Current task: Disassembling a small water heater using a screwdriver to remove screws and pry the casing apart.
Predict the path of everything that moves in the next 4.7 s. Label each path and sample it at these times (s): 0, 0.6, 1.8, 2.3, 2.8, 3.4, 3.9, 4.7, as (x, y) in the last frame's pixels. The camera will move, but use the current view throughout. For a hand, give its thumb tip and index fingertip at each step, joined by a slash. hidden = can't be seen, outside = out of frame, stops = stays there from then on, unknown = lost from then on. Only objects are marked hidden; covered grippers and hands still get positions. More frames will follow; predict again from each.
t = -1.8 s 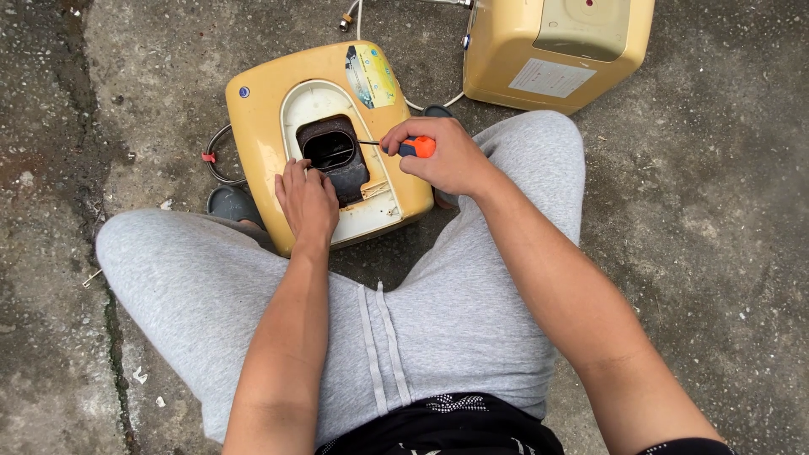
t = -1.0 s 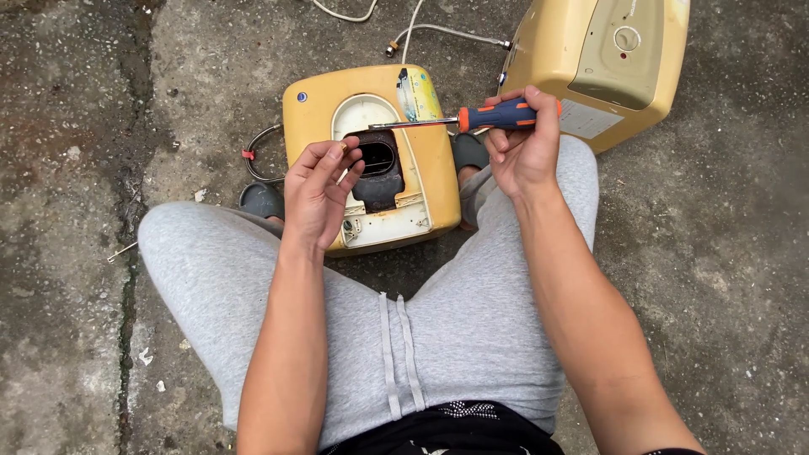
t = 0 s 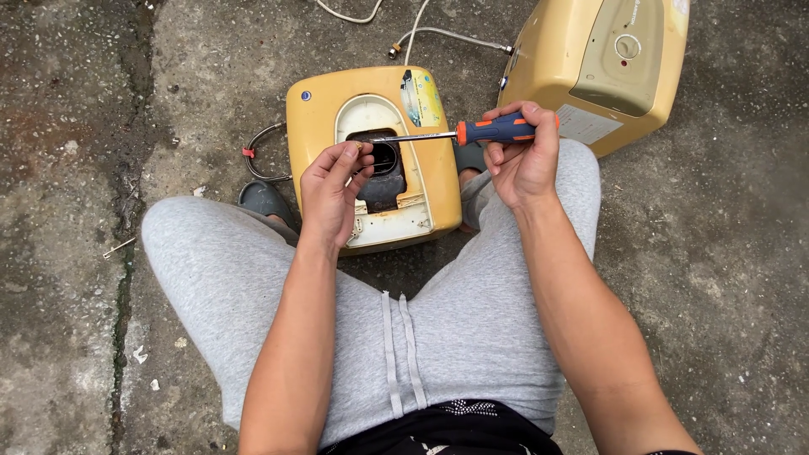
small rusty screw: (362, 144) (343, 143) (367, 148) (366, 146) (367, 147) stops
left hand: (353, 147)/(358, 144) (333, 147)/(340, 141) (348, 149)/(348, 148) (352, 149)/(347, 148) (359, 152)/(352, 143) (359, 151)/(358, 139) stops

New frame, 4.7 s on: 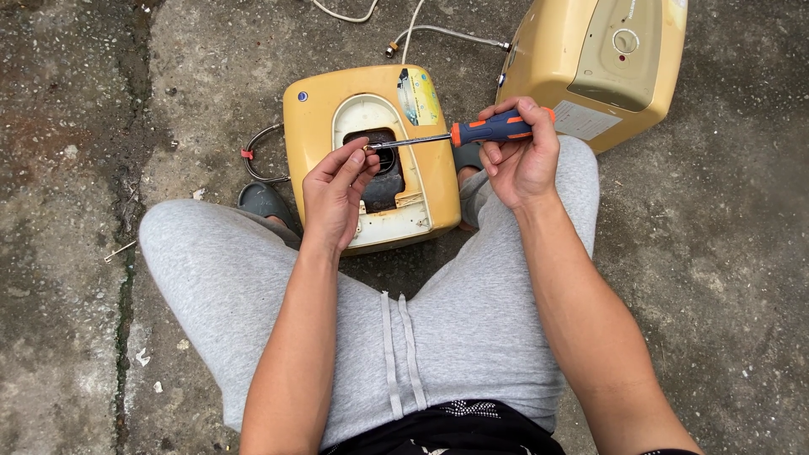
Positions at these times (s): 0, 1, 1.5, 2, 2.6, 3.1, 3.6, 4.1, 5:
orange and blue screwdriver: (461, 134) (438, 146) (437, 146) (425, 73) (399, 16) (382, 18) (374, 24) (371, 23) (365, 26)
small rusty screw: (368, 149) (360, 153) (378, 161) (361, 104) hidden hidden hidden hidden hidden
left hand: (360, 154)/(360, 140) (354, 154)/(353, 147) (373, 161)/(374, 156) (356, 103)/(361, 99) (349, 83)/(355, 81) (354, 81)/(358, 86) (348, 90)/(353, 89) stops
right hand: (530, 100)/(507, 109) (478, 121)/(468, 129) (442, 139)/(453, 126) (429, 79)/(449, 53) (390, 17)/(400, 9) (379, 14)/(386, 11) (370, 21)/(378, 18) (368, 16)/(378, 16) (360, 23)/(368, 20)

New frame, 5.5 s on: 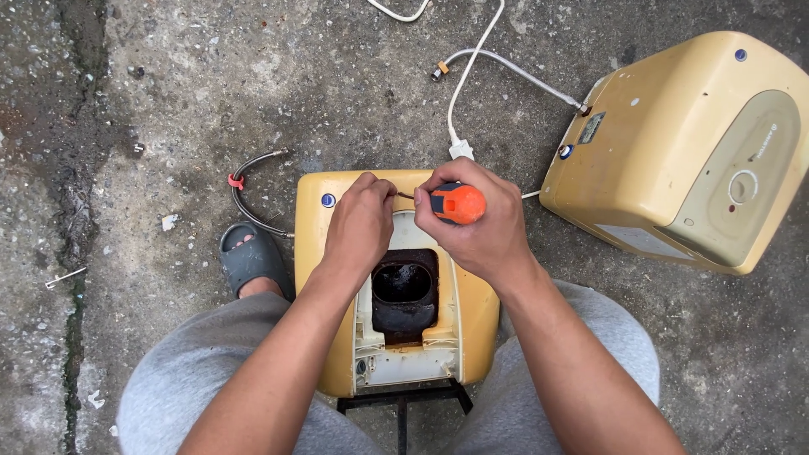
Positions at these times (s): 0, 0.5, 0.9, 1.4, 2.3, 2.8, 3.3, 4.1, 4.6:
orange and blue screwdriver: (439, 201) (442, 201) (444, 207) (435, 202) (420, 172) (420, 174) (421, 176) (437, 176) (403, 162)
left hand: (386, 201)/(393, 196) (403, 145)/(417, 124) (488, 207)/(507, 187) (475, 215)/(498, 189) (445, 186)/(467, 147) unknown
right hand: (422, 193)/(433, 190) (421, 193)/(431, 192) (430, 197)/(432, 181) (424, 201)/(416, 176) (414, 187)/(409, 174) unknown

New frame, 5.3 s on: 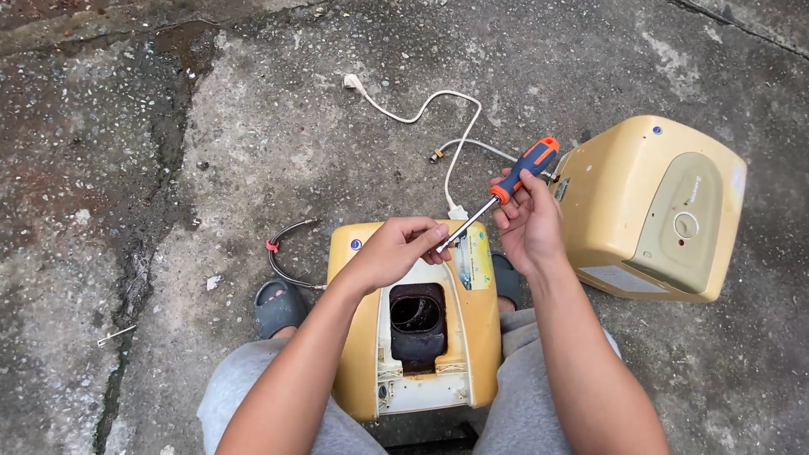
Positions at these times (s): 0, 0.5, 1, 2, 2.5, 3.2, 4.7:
orange and blue screwdriver: (501, 193) (510, 194) (466, 212) (470, 205) (501, 207) (478, 318) (448, 336)
left hand: (441, 228)/(448, 247) (435, 244)/(436, 249) (387, 218)/(383, 231) (387, 274)/(390, 240) (388, 272)/(388, 238) (375, 329)/(375, 309) (383, 328)/(361, 309)
right hand: (527, 172)/(509, 171) (542, 174)/(522, 172) (467, 208)/(476, 205) (475, 205)/(487, 197) (508, 204)/(523, 192) (472, 314)/(483, 305) (470, 317)/(477, 325)

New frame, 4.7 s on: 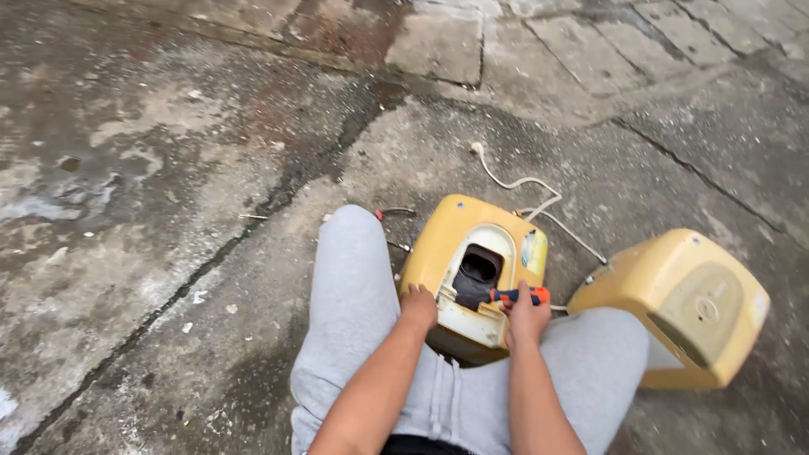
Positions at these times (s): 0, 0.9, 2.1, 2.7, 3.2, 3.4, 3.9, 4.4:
orange and blue screwdriver: (501, 297) (491, 293) (457, 297) (453, 296) (454, 297) (454, 296) (451, 295) (466, 289)
left hand: (433, 309)/(421, 289) (416, 304)/(416, 287) (417, 300)/(415, 285) (422, 299)/(420, 283) (425, 304)/(422, 283) (426, 304)/(423, 283) stops
right hand: (525, 285)/(526, 295) (510, 279)/(512, 290) (459, 290)/(465, 292) (465, 285)/(466, 291) (469, 286)/(470, 289) (470, 286)/(465, 289) (459, 285)/(456, 287) (479, 277)/(472, 279)

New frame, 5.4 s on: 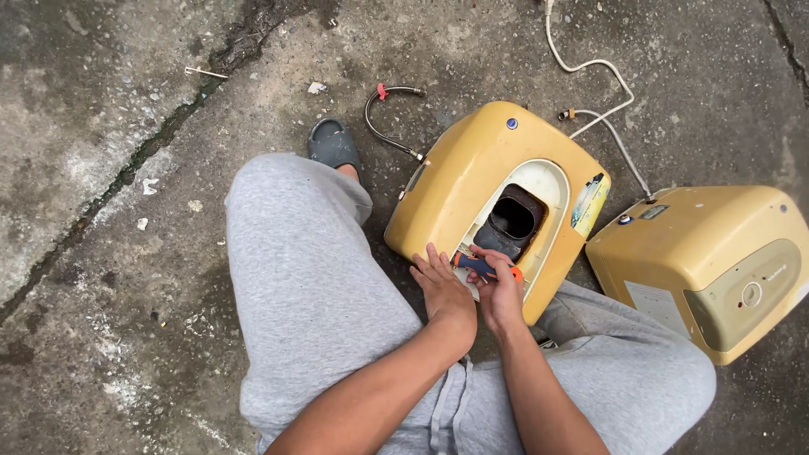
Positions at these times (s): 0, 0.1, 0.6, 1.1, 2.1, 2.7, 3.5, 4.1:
orange and blue screwdriver: (474, 264) (472, 265) (473, 266) (472, 265) (479, 264) (476, 261) (483, 262) (534, 284)
left hand: (462, 281)/(443, 256) (464, 281)/(440, 253) (453, 277)/(439, 253) (450, 280)/(437, 256) (437, 284)/(432, 252) (440, 287)/(423, 248) stops
right hand: (489, 257)/(483, 253) (490, 260)/(484, 254) (489, 260)/(483, 270) (490, 255)/(488, 267) (490, 258)/(485, 262) (487, 253)/(481, 255) (494, 256)/(487, 256) (549, 274)/(545, 282)

